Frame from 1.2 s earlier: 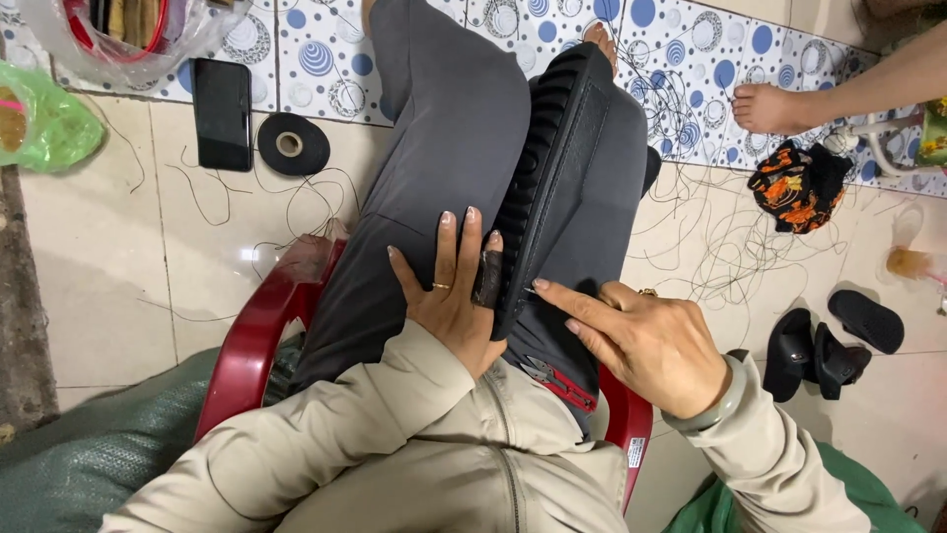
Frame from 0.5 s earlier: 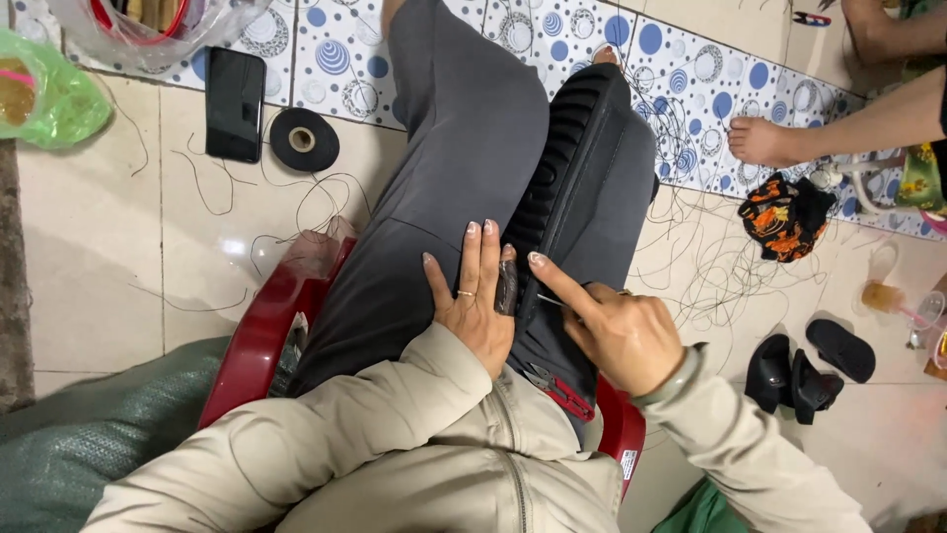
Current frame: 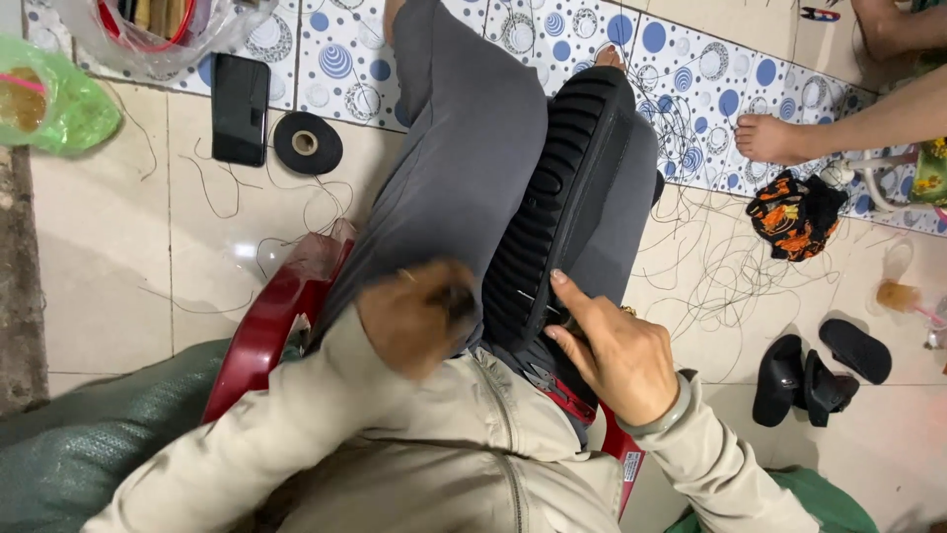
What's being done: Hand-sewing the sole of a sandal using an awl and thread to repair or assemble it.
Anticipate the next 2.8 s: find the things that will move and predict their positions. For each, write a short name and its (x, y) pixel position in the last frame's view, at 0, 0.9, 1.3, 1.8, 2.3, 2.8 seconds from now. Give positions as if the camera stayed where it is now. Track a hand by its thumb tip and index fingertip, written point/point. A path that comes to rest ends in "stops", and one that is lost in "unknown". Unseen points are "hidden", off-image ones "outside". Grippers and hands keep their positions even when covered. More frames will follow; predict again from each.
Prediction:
sewing awl: (559, 314) (612, 407) (598, 319) (638, 327) (681, 335) (750, 300)
black sandal with ridged sole: (559, 207) (569, 194) (564, 196) (569, 203) (584, 203) (584, 203)
black sewing thread: hidden hidden hidden hidden (647, 307) (696, 281)
left hand: (460, 313)/(456, 326) (537, 343)/(551, 324) (527, 347)/(521, 263) (533, 362)/(515, 275) (537, 149)/(560, 143) (444, 78)/(409, 78)
right hand: (556, 326)/(552, 281) (621, 412)/(628, 411) (583, 320)/(572, 319) (888, 373)/(876, 348) (637, 328)/(644, 335) (711, 306)/(720, 280)

